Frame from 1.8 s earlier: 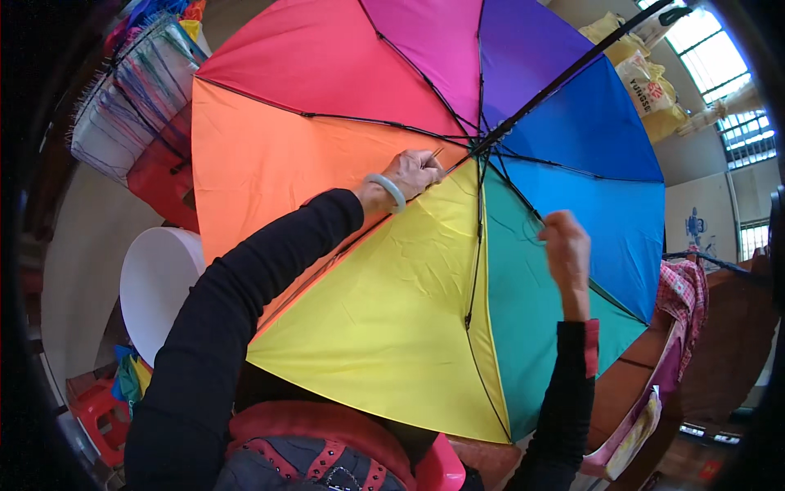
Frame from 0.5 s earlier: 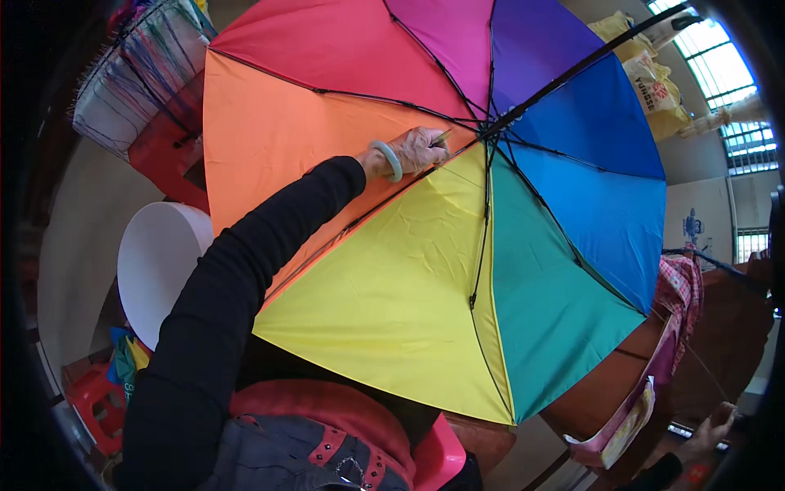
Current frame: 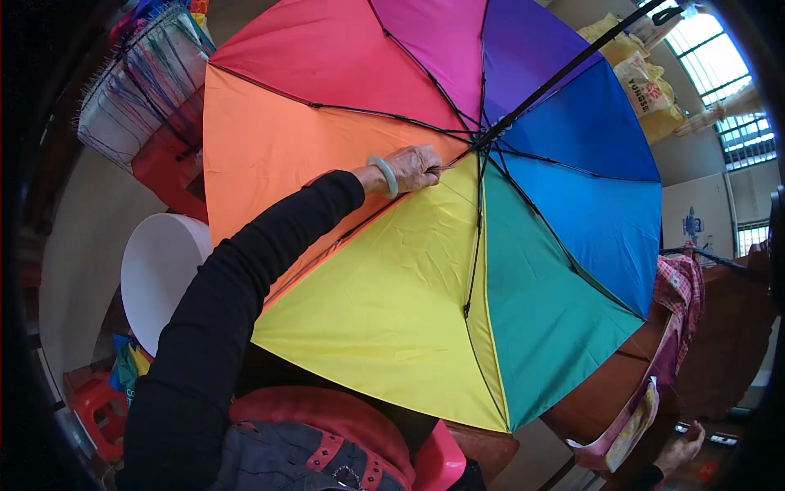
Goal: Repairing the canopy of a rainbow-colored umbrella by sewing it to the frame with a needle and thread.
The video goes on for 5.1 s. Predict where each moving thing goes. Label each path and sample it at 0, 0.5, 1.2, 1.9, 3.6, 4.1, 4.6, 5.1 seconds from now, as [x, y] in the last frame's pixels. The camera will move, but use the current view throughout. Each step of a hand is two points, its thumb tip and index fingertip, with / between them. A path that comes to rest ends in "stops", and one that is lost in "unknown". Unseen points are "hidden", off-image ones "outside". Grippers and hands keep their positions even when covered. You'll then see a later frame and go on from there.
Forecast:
small thread snips: [434, 169] [423, 157] [384, 156] [368, 233] [398, 238] [398, 253] [440, 175] [432, 162]
sewing needle with thread: [692, 423] [598, 242] [438, 180] [663, 317] hidden [465, 195] [463, 184] [444, 179]
left hand: [430, 181]/[431, 174] [410, 170]/[408, 158] [420, 177]/[416, 174] [356, 240]/[350, 230] [380, 251]/[374, 243] [388, 252]/[375, 246] [434, 185]/[422, 180] [429, 176]/[430, 173]
right hand: [699, 436]/[699, 429] [612, 245]/[606, 236] [441, 185]/[443, 186] [670, 319]/[670, 315] [725, 383]/[723, 374] [469, 197]/[466, 199] [468, 189]/[466, 189] [447, 191]/[449, 189]

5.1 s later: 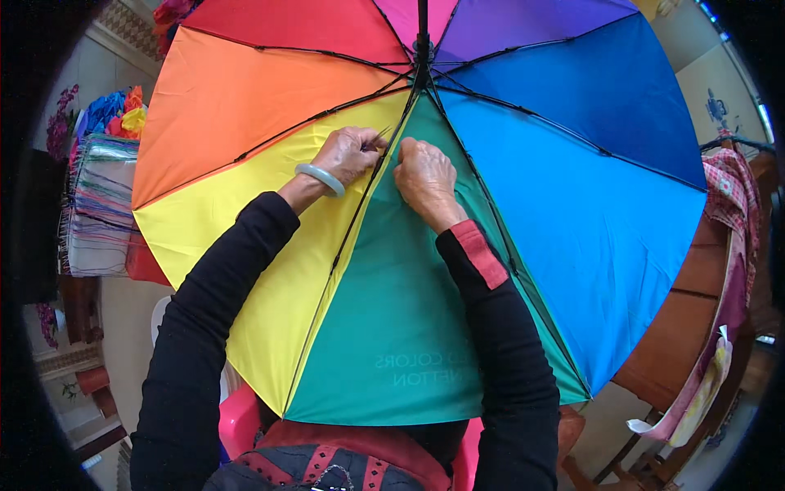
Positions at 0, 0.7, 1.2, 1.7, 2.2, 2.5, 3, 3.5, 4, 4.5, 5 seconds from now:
sewing needle with thread: [399, 150] [398, 153] [399, 154] [399, 154] [399, 154] [450, 140] hidden [425, 165] [404, 162] [395, 147] [398, 160]
left hand: [378, 155]/[381, 151] [373, 148]/[372, 144] [370, 150]/[367, 148] [373, 153]/[368, 151] [385, 154]/[384, 147] [397, 161]/[390, 153] [401, 162]/[391, 154] [383, 151]/[381, 154] stops
right hand: [408, 162]/[410, 159] [396, 163]/[409, 151] [385, 171]/[414, 151] [385, 172]/[413, 155] [401, 154]/[406, 154] [456, 142]/[461, 141] unknown

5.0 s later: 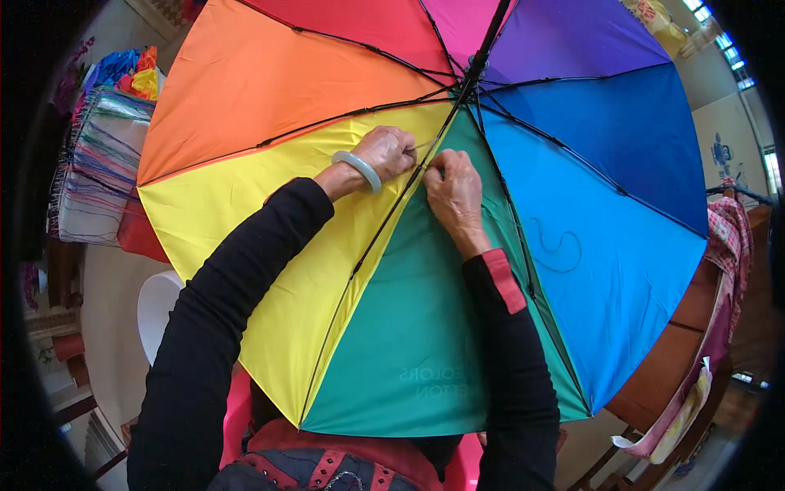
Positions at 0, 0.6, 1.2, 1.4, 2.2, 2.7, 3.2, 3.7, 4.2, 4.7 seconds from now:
small thread snips: [416, 147] [402, 134] [417, 145] [419, 148] [426, 148] [424, 147] [423, 147] [418, 138] [437, 149] [414, 119]
sewing needle with thread: [427, 167] [429, 172] [426, 173] [427, 174] [444, 183] [447, 160] [434, 172] [645, 188] hidden [682, 237]
left hand: [409, 159]/[405, 154] [400, 157]/[394, 157] [412, 162]/[411, 161] [416, 164]/[415, 160] [417, 165]/[422, 164] [414, 165]/[418, 165] [414, 165]/[417, 165] [420, 162]/[417, 158] [438, 169]/[431, 153] [429, 137]/[427, 142]
right hand: [437, 170]/[440, 168] [439, 178]/[443, 177] [433, 179]/[438, 180] [434, 177]/[438, 178] [453, 179]/[457, 172] [453, 159]/[456, 164] [442, 171]/[439, 174] [674, 191]/[666, 184] unknown

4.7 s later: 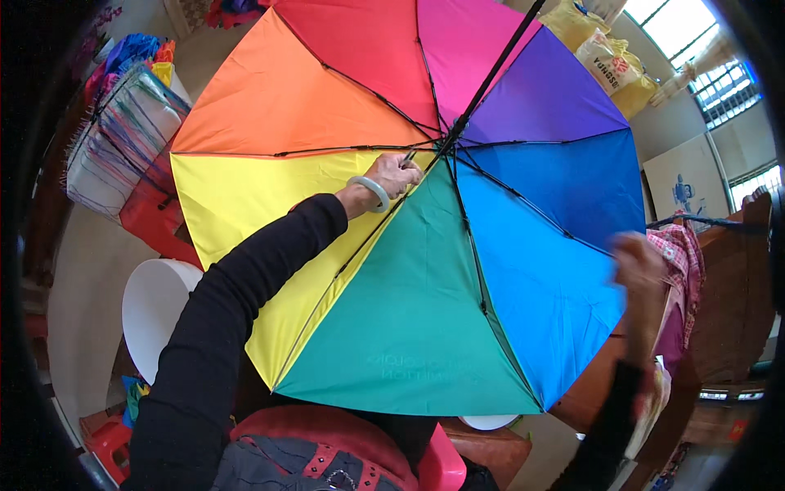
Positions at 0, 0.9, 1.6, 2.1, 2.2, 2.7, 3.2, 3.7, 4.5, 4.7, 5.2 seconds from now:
rainbow umbrella: [445, 149] [473, 148] [445, 147] [447, 148] [445, 148] [447, 145] [435, 148] [444, 150] stops
small thread snips: [407, 160] [426, 171] [403, 172] [420, 189] [412, 188] [391, 160] [384, 165] [402, 174] [407, 184] [406, 198] [364, 173]
sewing needle with thread: [616, 248] [662, 284] [482, 195] [530, 215] [549, 216] [409, 184] [632, 181] [734, 353] [717, 391] [716, 396] [713, 404]
left hand: [417, 176]/[415, 180] [430, 185]/[424, 187] [407, 186]/[400, 189] [411, 194]/[410, 187] [411, 191]/[411, 186] [407, 170]/[405, 175] [409, 176]/[406, 182] [410, 189]/[407, 191] [399, 198]/[396, 194] [399, 194]/[396, 189] [405, 190]/[400, 188]
right hand: [625, 253]/[618, 249] [677, 276]/[673, 273] [480, 194]/[481, 198] [539, 216]/[541, 222] [552, 212]/[550, 216] [413, 201]/[413, 194] [660, 194]/[663, 191] [741, 360]/[743, 353] [723, 398]/[721, 391] [723, 403]/[721, 397] [718, 410]/[716, 403]

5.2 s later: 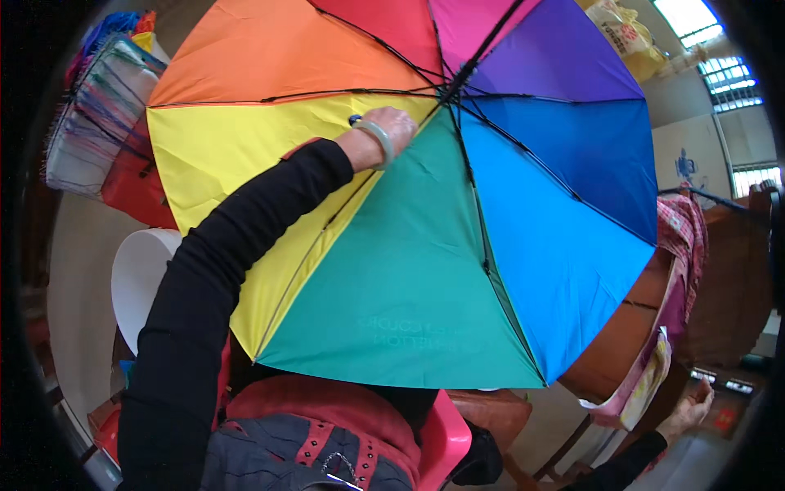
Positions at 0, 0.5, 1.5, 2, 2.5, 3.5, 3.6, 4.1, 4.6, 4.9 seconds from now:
rainbow umbrella: [448, 97] [455, 104] [451, 99] [447, 107] [440, 122] [454, 139] [454, 137] [456, 134] [457, 129] [457, 127]
small thread snips: [357, 120] [360, 199] [319, 155] [344, 178] [348, 222] [339, 252] [337, 251] [337, 250] [325, 249] [323, 247]
sewing needle with thread: [705, 383] hidden hidden [494, 317] [483, 270] [365, 258] [363, 259] [362, 256] [368, 260] [362, 259]
left hand: [401, 138]/[396, 136] [352, 200]/[346, 195] [311, 170]/[303, 167] [333, 182]/[325, 181] [333, 229]/[330, 227] [352, 261]/[350, 275] [351, 261]/[349, 274] [357, 256]/[354, 268] [343, 246]/[344, 255] [342, 245]/[342, 253]
right hand: [710, 390]/[708, 383] [603, 339]/[601, 333] [560, 304]/[560, 293] [505, 317]/[502, 313] [485, 282]/[484, 281] [374, 264]/[375, 263] [371, 265]/[372, 264] [368, 256]/[371, 256] [374, 261]/[367, 262] [362, 263]/[360, 265]

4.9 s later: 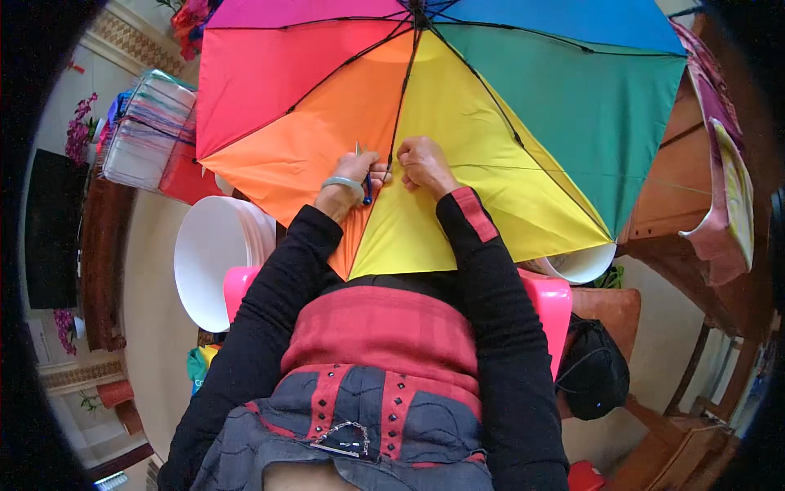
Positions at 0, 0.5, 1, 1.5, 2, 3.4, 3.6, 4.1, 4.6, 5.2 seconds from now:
sewing needle with thread: [397, 157] [395, 156] [392, 157] [450, 117] [535, 69] [408, 160] [407, 162] [405, 163] [407, 156] [442, 109]
left hand: [376, 152]/[380, 160] [374, 154]/[376, 159] [385, 154]/[384, 163] [387, 152]/[388, 166] [391, 163]/[390, 174] [381, 159]/[386, 164] [378, 159]/[382, 164] [380, 158]/[383, 162] [390, 158]/[388, 168] [384, 157]/[381, 163]

